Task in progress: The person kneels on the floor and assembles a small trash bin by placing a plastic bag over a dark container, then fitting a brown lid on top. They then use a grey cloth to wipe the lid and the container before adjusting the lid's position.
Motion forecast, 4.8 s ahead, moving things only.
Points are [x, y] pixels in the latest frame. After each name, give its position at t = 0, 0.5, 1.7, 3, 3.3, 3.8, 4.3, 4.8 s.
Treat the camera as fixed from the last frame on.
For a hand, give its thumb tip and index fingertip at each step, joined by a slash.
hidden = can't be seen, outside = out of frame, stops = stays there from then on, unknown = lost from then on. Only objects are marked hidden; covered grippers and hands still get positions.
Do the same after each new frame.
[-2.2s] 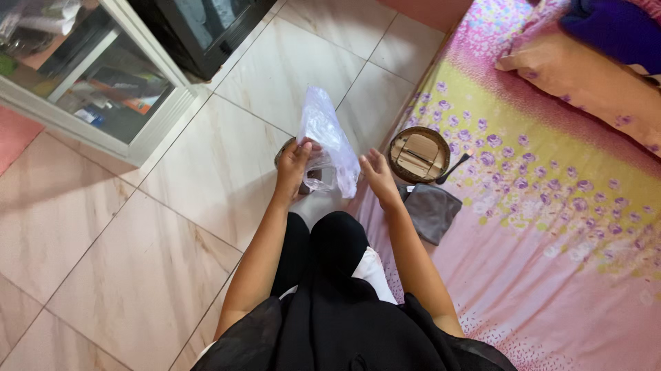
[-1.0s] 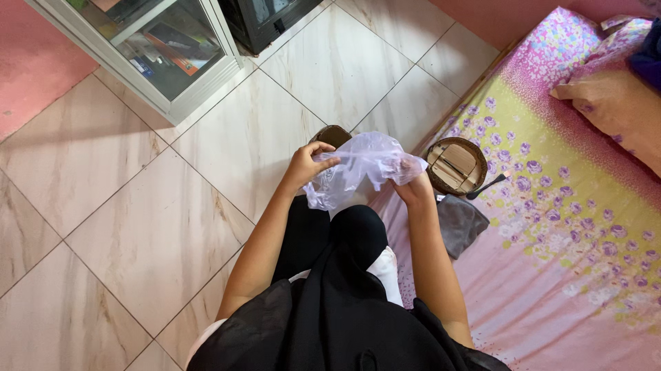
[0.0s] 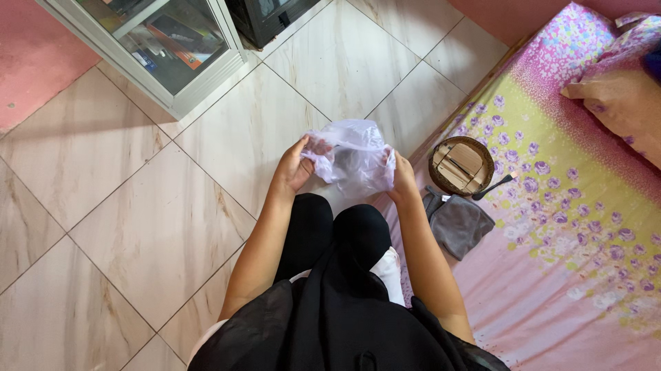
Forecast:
translucent lilac plastic bag: [351, 157] [352, 166] [356, 174] [347, 155] [354, 163] [345, 187] [345, 183] [356, 157]
left hand: [305, 137]/[320, 138] [300, 133]/[311, 137] [317, 137]/[317, 126] [312, 140]/[309, 141] [334, 155]/[330, 148] [316, 166]/[322, 142] [337, 176]/[311, 130] [316, 185]/[288, 145]
right hand: [396, 151]/[384, 150] [402, 151]/[394, 158] [378, 159]/[380, 162] [385, 160]/[395, 148] [367, 167]/[409, 134] [386, 166]/[384, 157] [390, 162]/[389, 155] [415, 151]/[414, 143]

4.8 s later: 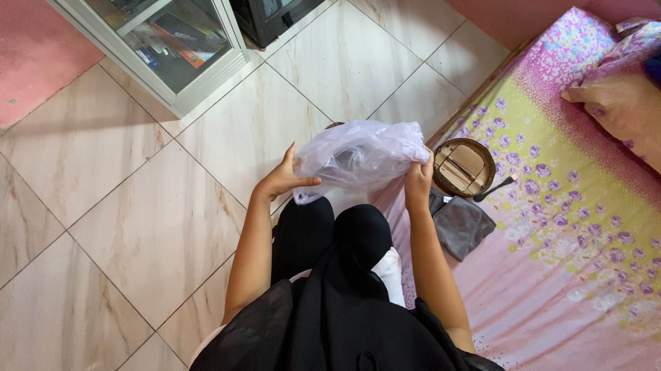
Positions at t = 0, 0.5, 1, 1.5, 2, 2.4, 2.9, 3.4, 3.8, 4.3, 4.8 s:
translucent lilac plastic bag: [358, 157] [349, 160] [343, 165] [353, 167] [351, 162] [350, 150] [351, 141] [343, 138] [339, 138] [339, 144] [337, 154]
left hand: [318, 184]/[291, 143] [306, 148]/[315, 138] [292, 141]/[301, 139] [319, 145]/[330, 138] [327, 146]/[319, 134] [316, 140]/[315, 132] [326, 133]/[314, 120] [325, 155]/[310, 118] [322, 153]/[310, 118] [325, 160]/[313, 128] [322, 169]/[304, 136]
right hand: [418, 152]/[416, 143] [375, 171]/[403, 143] [382, 163]/[418, 138] [349, 171]/[349, 160] [360, 165]/[359, 154] [365, 158]/[374, 152] [390, 148]/[382, 137] [359, 145]/[373, 124] [356, 150]/[366, 121] [354, 155]/[361, 128] [358, 169]/[368, 144]

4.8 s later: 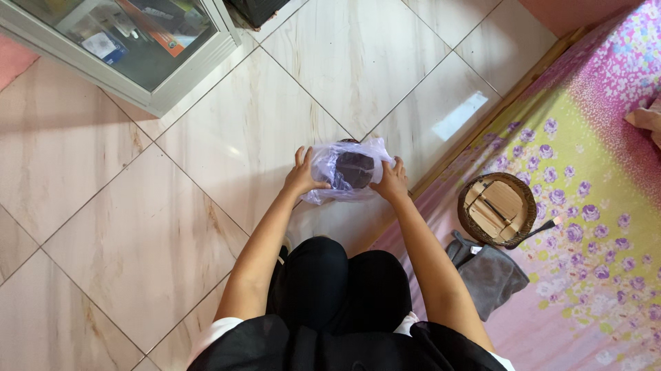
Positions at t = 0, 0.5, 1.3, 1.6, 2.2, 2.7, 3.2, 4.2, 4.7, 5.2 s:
left hand: [329, 190]/[308, 147] [336, 174]/[316, 138] [338, 184]/[341, 167] [341, 188]/[339, 167] [344, 194]/[325, 151] [334, 200]/[321, 151] [339, 199]/[323, 148] [337, 202]/[318, 150] [349, 200]/[339, 157] [347, 199]/[338, 154]
right hand: [371, 187]/[383, 158] [375, 172]/[379, 154] [358, 182]/[358, 162] [356, 187]/[359, 166] [359, 186]/[369, 168] [358, 199]/[379, 168] [363, 176]/[372, 161] [385, 154]/[390, 149] [342, 175]/[342, 165] [339, 188]/[346, 172]

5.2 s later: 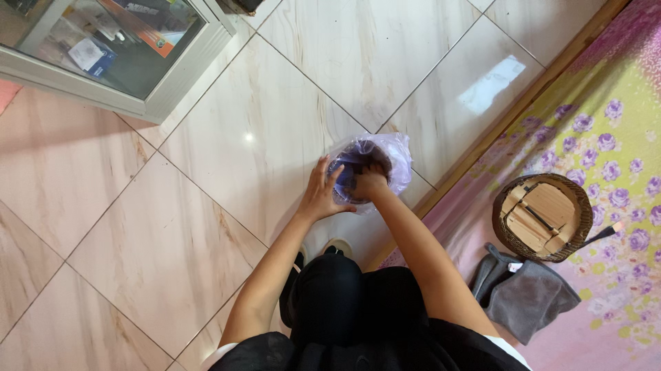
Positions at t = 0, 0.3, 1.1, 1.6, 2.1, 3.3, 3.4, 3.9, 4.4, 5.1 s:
translucent lilac plastic bag: [367, 168] [367, 166] [356, 171] [359, 174] [356, 174] [357, 174] [356, 168] [360, 180] [354, 182] [354, 182]
left hand: [355, 212]/[341, 164] [350, 196]/[345, 179] [349, 192]/[338, 186] [360, 192]/[351, 164] [344, 211]/[322, 164] [374, 209]/[368, 183] [381, 215]/[378, 191] [336, 188]/[331, 174] [356, 185]/[355, 174] [423, 198]/[422, 189]
right hand: [347, 193]/[355, 173] [349, 180]/[353, 172] [377, 157]/[381, 146] [407, 154]/[404, 148] [377, 192]/[376, 193] [385, 171]/[397, 165] [384, 169]/[394, 164] [380, 180]/[382, 178] [385, 190]/[386, 188] [454, 202]/[452, 198]

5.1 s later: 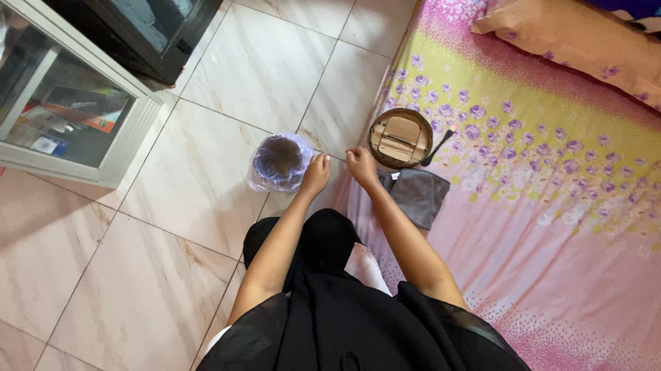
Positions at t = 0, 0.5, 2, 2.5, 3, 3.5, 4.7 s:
round brown bin lid: [401, 138] [401, 139] [393, 137] [355, 134] [318, 145] [292, 152] [281, 154]
left hand: [328, 157]/[328, 154] [363, 149]/[363, 145] [367, 147]/[357, 133] [327, 141]/[314, 130] [289, 154]/[281, 149] [262, 164]/[254, 160] [247, 162]/[248, 154]
right hand: [349, 152]/[349, 151] [396, 150]/[397, 150] [415, 151]/[426, 144] [381, 149]/[389, 140] [348, 156]/[355, 145] [327, 159]/[332, 149] [317, 148]/[320, 146]

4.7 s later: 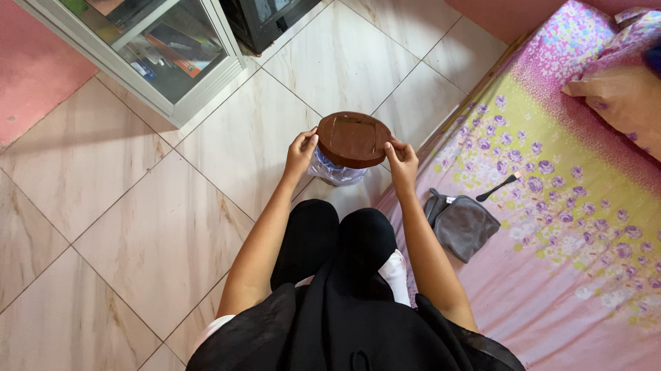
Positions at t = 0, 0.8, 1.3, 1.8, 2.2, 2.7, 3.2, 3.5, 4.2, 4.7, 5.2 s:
round brown bin lid: [353, 139] [350, 127] [347, 125] [343, 139] [342, 143] [341, 145] [341, 146] [341, 145] [346, 131] stops
left hand: [316, 138]/[318, 131] [321, 140]/[313, 124] [319, 136]/[312, 122] [319, 150]/[312, 137] [320, 152]/[311, 138] [319, 153]/[311, 139] [320, 156]/[312, 142] [321, 155]/[313, 140] [326, 140]/[317, 126] [323, 138]/[316, 127] [324, 133]/[318, 125]
right hand: [389, 144]/[390, 144] [380, 143]/[386, 134] [373, 140]/[382, 133] [367, 149]/[374, 143] [366, 150]/[371, 147] [363, 151]/[369, 150] [362, 151]/[368, 150] [362, 152]/[370, 148] [368, 139]/[375, 134] stops

